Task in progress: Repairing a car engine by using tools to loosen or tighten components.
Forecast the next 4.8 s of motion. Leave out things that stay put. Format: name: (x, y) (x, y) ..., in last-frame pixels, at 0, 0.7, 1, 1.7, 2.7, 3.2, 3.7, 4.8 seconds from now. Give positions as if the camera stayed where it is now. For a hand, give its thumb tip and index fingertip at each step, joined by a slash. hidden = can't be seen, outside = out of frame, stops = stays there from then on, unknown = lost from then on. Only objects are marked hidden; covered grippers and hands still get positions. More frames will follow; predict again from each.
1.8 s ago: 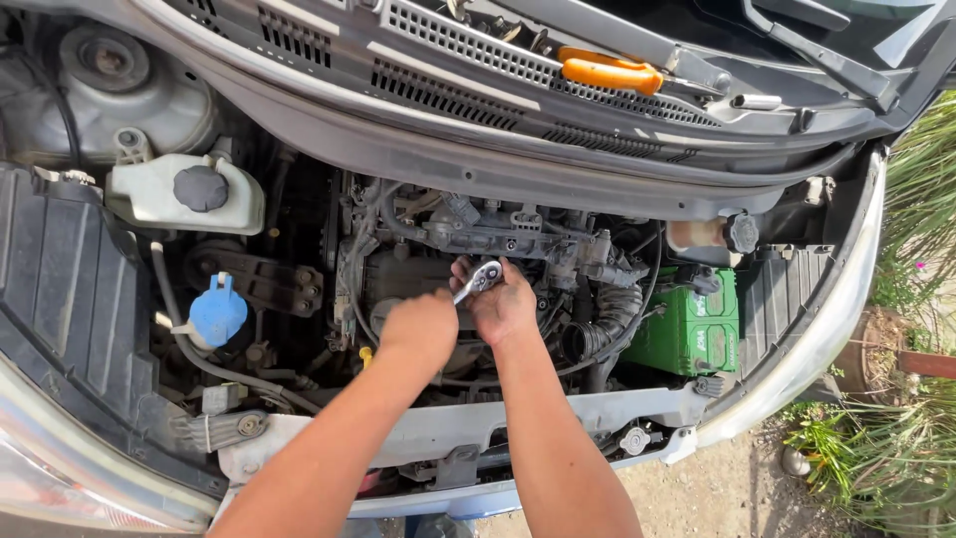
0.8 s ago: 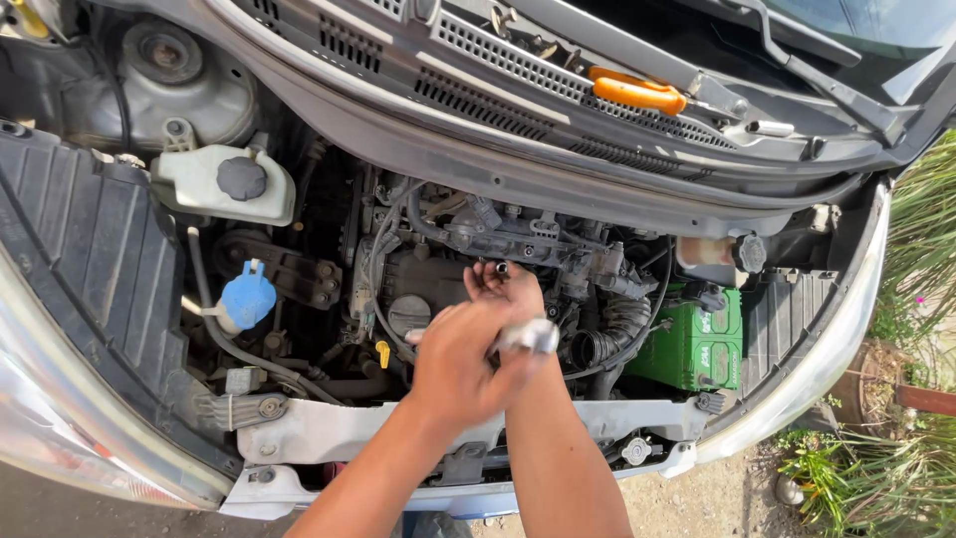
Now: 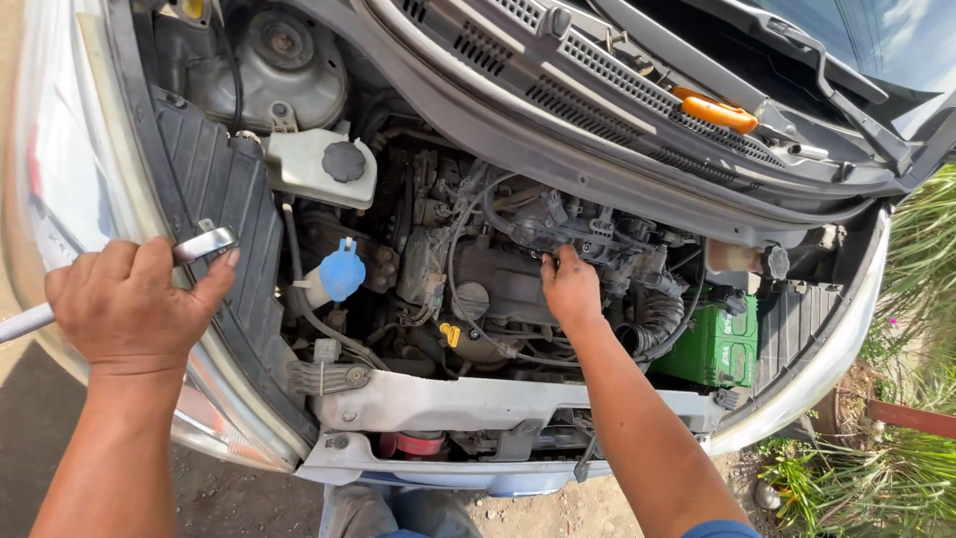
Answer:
chrome ratchet wrench: (112, 281) (125, 273) (126, 272) (131, 268) (113, 278) (118, 277) (127, 268) (128, 239)
left hand: (230, 247)/(164, 268) (224, 235)/(162, 266) (224, 237)/(160, 268) (225, 235)/(163, 261) (224, 237)/(167, 257) (223, 239)/(166, 257) (221, 235)/(161, 254) (186, 235)/(128, 248)
right hand: (545, 260)/(555, 262) (547, 268)/(546, 258) (541, 258)/(554, 264) (557, 278)/(549, 270) (551, 274)/(545, 264) (541, 268)/(557, 259) stops

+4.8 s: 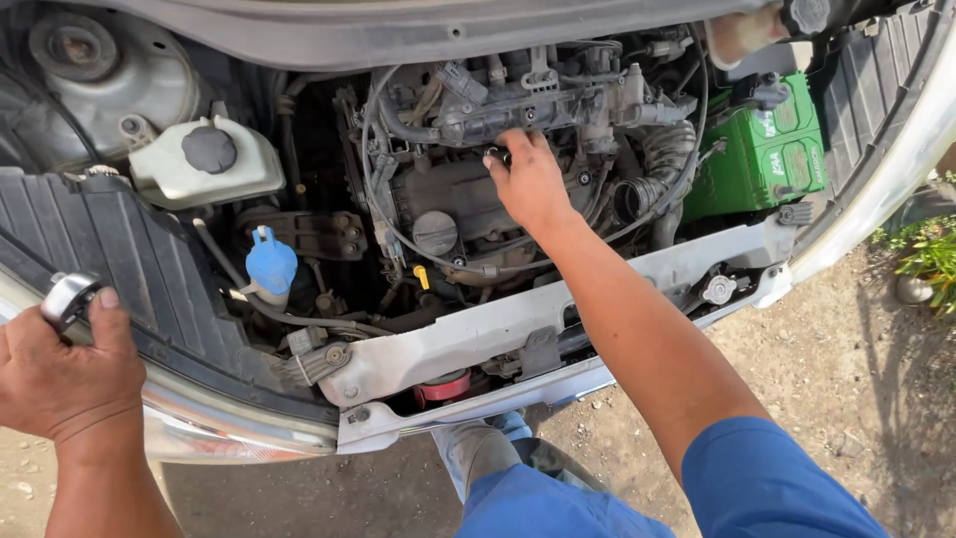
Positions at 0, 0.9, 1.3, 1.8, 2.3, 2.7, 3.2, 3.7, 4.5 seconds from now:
chrome ratchet wrench: (52, 317) (38, 359) (36, 358) (39, 357) (436, 267) (441, 254) (451, 226) (454, 226) (465, 220)
chrome extension bar with socket: (496, 152) (507, 150) (533, 223) (508, 237) hidden hidden hidden hidden hidden
left hand: (105, 290)/(62, 324) (104, 291)/(63, 326) (107, 291)/(62, 330) (109, 288)/(61, 320) (490, 241)/(473, 256) (494, 233)/(483, 234) (495, 226)/(486, 233) (489, 227)/(475, 231) (447, 219)/(455, 230)
right hand: (497, 158)/(504, 151) (516, 160)/(515, 144) (534, 225)/(545, 217) (508, 241)/(529, 233) (504, 247)/(494, 231) (513, 244)/(495, 231) (520, 250)/(506, 239) (514, 214)/(514, 230) (510, 244)/(511, 233)

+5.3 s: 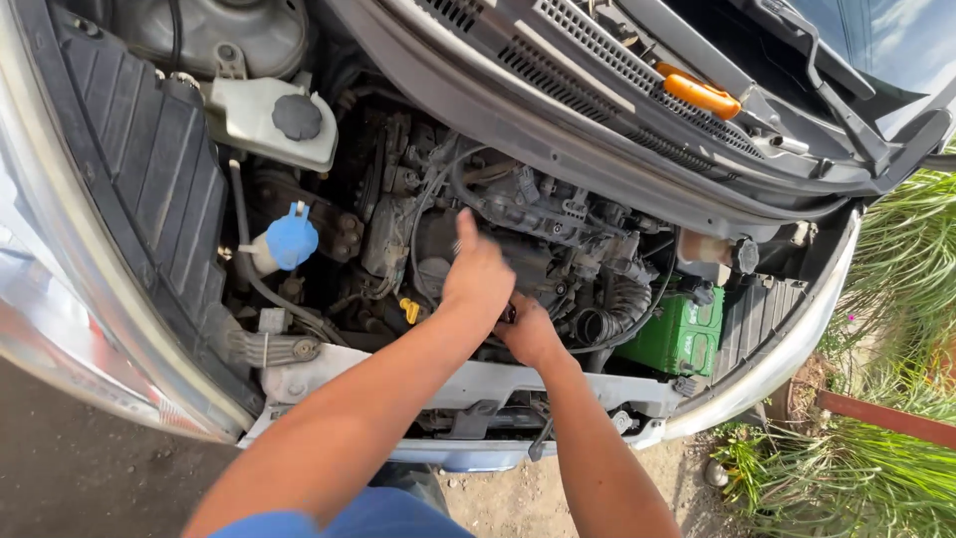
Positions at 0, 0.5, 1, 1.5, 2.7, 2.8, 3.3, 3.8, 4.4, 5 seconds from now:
chrome ratchet wrench: (485, 281) (464, 316) (332, 301) outside outside outside outside outside outside outside
chrome extension bar with socket: hidden hidden (494, 306) (492, 308) (498, 306) (497, 309) (496, 305) (500, 301) (501, 306) (518, 307)
left hand: (492, 282)/(488, 283) (505, 307)/(499, 317) (449, 286)/(395, 287) (83, 137)/(22, 122) (56, 127)/outside (52, 127)/outside (60, 124)/outside (59, 127)/outside (56, 126)/outside (58, 139)/outside
right hand: (488, 327)/(497, 310) (503, 305)/(497, 306) (501, 307)/(500, 306) (499, 315)/(495, 303) (491, 308)/(510, 297) (501, 311)/(501, 308) (496, 313)/(500, 303) (500, 303)/(504, 297) (493, 304)/(510, 288) (520, 311)/(522, 301)

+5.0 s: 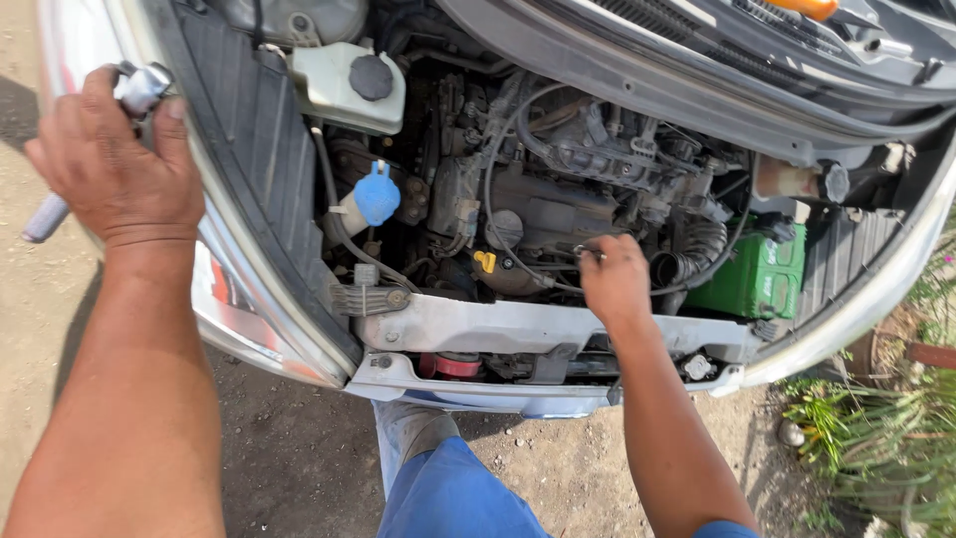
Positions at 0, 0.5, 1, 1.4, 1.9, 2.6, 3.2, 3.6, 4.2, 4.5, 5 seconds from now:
chrome ratchet wrench: (93, 152) (116, 170) (93, 177) (99, 169) stops
chrome extension bar with socket: (589, 251) (227, 100) (153, 151) (160, 143) (160, 139) stops
left hand: (181, 105)/(113, 72) (226, 132)/(103, 66) (204, 117)/(149, 136) (205, 110)/(155, 117) (207, 110)/(155, 110) (210, 108)/(155, 108) (210, 107)/(154, 102) (208, 109)/(155, 103) (210, 110)/(157, 104) (211, 110)/(156, 105) (211, 110)/(154, 97)
right hand: (591, 254)/(591, 246) (267, 110)/(267, 95) (504, 217)/(495, 205) (542, 204)/(551, 174) (539, 191)/(554, 173) (540, 190)/(555, 177) (540, 189)/(556, 173) (531, 187)/(550, 169) stops

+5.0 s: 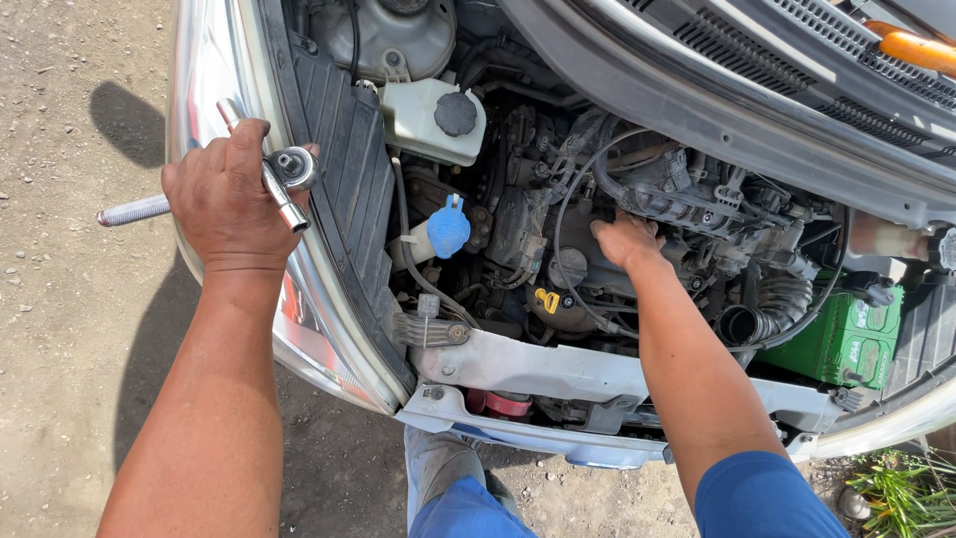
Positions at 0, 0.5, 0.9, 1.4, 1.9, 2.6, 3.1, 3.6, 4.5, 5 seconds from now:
chrome ratchet wrench: (208, 191) (208, 193) (209, 192) (207, 195) (205, 195) (238, 171) (225, 162) (685, 496) (766, 427) (757, 413)
chrome extension bar with socket: (263, 166) (266, 167) (264, 167) (264, 169) (261, 169) (241, 176) (221, 180) (668, 499) (778, 397) (775, 379)
left hand: (309, 144)/(261, 131) (313, 148)/(262, 130) (317, 148)/(264, 130) (317, 150)/(262, 132) (309, 147)/(260, 129) (295, 153)/(250, 130) (277, 144)/(235, 127) (746, 514)/(722, 479) (635, 253)/(619, 234) (624, 216)/(597, 199)
right hand: (598, 228)/(620, 209) (596, 223)/(620, 214) (596, 222)/(619, 212) (598, 224)/(622, 214) (596, 227)/(621, 213) (598, 231)/(621, 219) (630, 306)/(639, 293) outside/(673, 458) (755, 394)/(745, 404) (755, 382)/(742, 396)

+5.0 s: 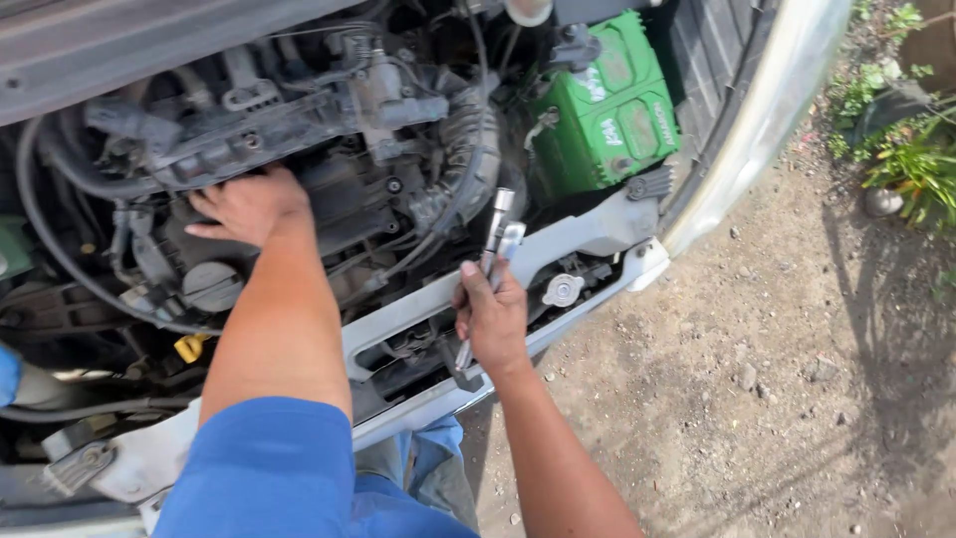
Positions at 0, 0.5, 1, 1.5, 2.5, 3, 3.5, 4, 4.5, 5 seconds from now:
left hand: (263, 166)/(226, 168) (237, 172)/(204, 167) (246, 171)/(212, 173) (229, 171)/(188, 169) (261, 181)/(247, 180) (258, 178)/(244, 178) outside (151, 203)/(145, 213) (325, 264)/(326, 256) (329, 267)/(325, 265)
right hand: (468, 264)/(464, 289) (459, 266)/(466, 292) (463, 265)/(471, 290) (462, 264)/(462, 286) (472, 260)/(468, 276) (476, 255)/(469, 270) (475, 250)/(469, 267) (487, 253)/(477, 268) stops

